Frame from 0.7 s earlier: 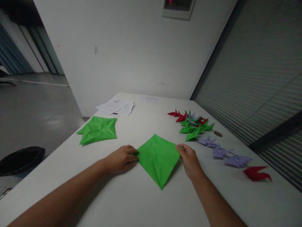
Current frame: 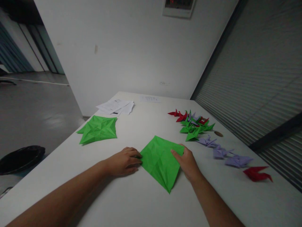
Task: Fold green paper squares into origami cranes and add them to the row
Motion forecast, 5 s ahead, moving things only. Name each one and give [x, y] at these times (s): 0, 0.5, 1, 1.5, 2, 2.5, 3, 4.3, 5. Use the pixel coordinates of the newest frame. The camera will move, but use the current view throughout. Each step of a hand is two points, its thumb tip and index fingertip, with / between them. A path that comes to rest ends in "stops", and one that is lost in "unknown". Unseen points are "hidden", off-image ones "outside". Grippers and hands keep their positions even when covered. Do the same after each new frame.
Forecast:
green origami paper square: [162, 161] [160, 165] [158, 169] [157, 170] [157, 170] [156, 169] [154, 173] [157, 169] [153, 166]
left hand: [137, 171]/[143, 165] [145, 167]/[150, 157] [146, 173]/[151, 159] [145, 179]/[152, 158] [140, 179]/[144, 163] [142, 177]/[146, 161] [138, 177]/[144, 164] [149, 202]/[156, 177] [148, 196]/[150, 175]
right hand: [170, 149]/[173, 148] [167, 153]/[168, 151] [164, 156]/[164, 153] [164, 156]/[164, 154] [167, 154]/[168, 154] [175, 151]/[169, 157] [174, 155]/[165, 155] [162, 167]/[158, 160] [155, 173]/[151, 163]

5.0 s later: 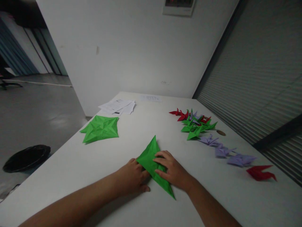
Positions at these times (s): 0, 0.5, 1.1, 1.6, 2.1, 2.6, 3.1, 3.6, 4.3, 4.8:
green origami paper square: [154, 164] [155, 164] [152, 158] [150, 160] [151, 167] [151, 163] [148, 161] [146, 160] [147, 161] [148, 160]
left hand: [149, 193]/[151, 173] [140, 167]/[145, 167] [143, 180]/[149, 170] [147, 185]/[148, 175] [140, 184]/[151, 181] [140, 176]/[147, 165] [139, 168]/[140, 155] [128, 149]/[135, 145] [136, 151]/[142, 150] [142, 167]/[143, 152]
right hand: [156, 171]/[152, 161] [157, 170]/[154, 161] [162, 183]/[157, 159] [168, 163]/[161, 159] [167, 161]/[161, 160] [168, 159]/[164, 159] [166, 160]/[165, 161] [166, 160]/[165, 161] [166, 160]/[165, 160] [169, 162]/[164, 162]

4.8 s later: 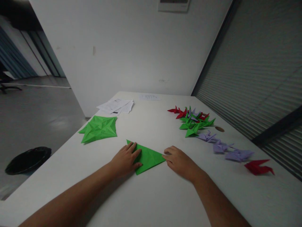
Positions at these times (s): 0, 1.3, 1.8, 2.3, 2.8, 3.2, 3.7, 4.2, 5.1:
green origami paper square: [146, 158] [145, 156] [143, 157] [155, 153] [153, 159] [151, 154] [149, 153] [148, 151] [150, 157]
left hand: [140, 165]/[141, 150] [134, 150]/[134, 141] [131, 145]/[132, 143] [140, 165]/[147, 163] [136, 155]/[141, 152] [133, 149]/[133, 139] [133, 145]/[130, 136] [131, 144]/[129, 133] [124, 149]/[130, 149]
right hand: [167, 159]/[162, 159] [162, 164]/[162, 159] [157, 156]/[156, 157] [163, 149]/[167, 141] [167, 150]/[168, 147] [167, 148]/[168, 145] [166, 150]/[167, 149] [167, 153]/[168, 152] [172, 154]/[165, 154]

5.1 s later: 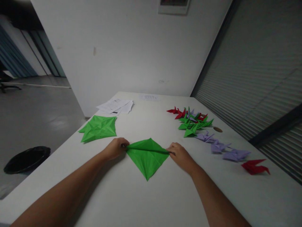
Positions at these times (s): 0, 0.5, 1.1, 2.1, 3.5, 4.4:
green origami paper square: [149, 156] [146, 160] [146, 153] [145, 166] [146, 160] [145, 157]
left hand: [124, 148]/[129, 148] [122, 148]/[127, 151] [124, 147]/[128, 150] [141, 148]/[145, 152] [144, 168]/[143, 150] [135, 156]/[133, 143]
right hand: [171, 153]/[164, 153] [167, 153]/[167, 157] [167, 151]/[167, 139] [159, 162]/[151, 162] [144, 175]/[145, 153] [161, 172]/[159, 152]

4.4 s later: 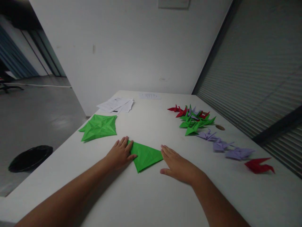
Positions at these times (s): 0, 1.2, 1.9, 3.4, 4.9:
green origami paper square: [145, 156] [150, 148] [156, 150] [153, 149] [149, 150]
left hand: [135, 155]/[133, 141] [134, 149]/[136, 148] [137, 163]/[144, 162] [132, 150]/[134, 142] [132, 149]/[132, 141]
right hand: [161, 171]/[160, 151] [160, 154]/[163, 155] [171, 141]/[177, 137] [171, 143]/[174, 142] [166, 151]/[167, 144]

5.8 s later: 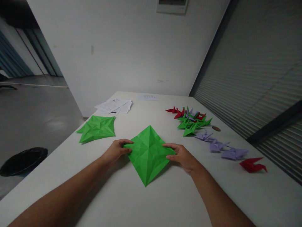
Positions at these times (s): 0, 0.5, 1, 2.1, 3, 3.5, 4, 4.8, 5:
green origami paper square: [149, 153] [149, 151] [150, 152] [149, 151] [146, 155] [145, 158] [146, 164] [146, 166] [148, 160]
left hand: [133, 150]/[133, 143] [133, 149]/[132, 142] [133, 149]/[132, 142] [134, 148]/[133, 145] [137, 153]/[137, 150] [138, 159]/[144, 156] [145, 163]/[147, 165] [147, 163]/[147, 163] [143, 152]/[144, 156]
right hand: [166, 157]/[163, 146] [165, 154]/[163, 143] [166, 151]/[165, 143] [165, 149]/[163, 149] [158, 156]/[156, 158] [157, 159]/[152, 160] [150, 162]/[151, 168] [151, 161]/[153, 166] [156, 159]/[153, 162]

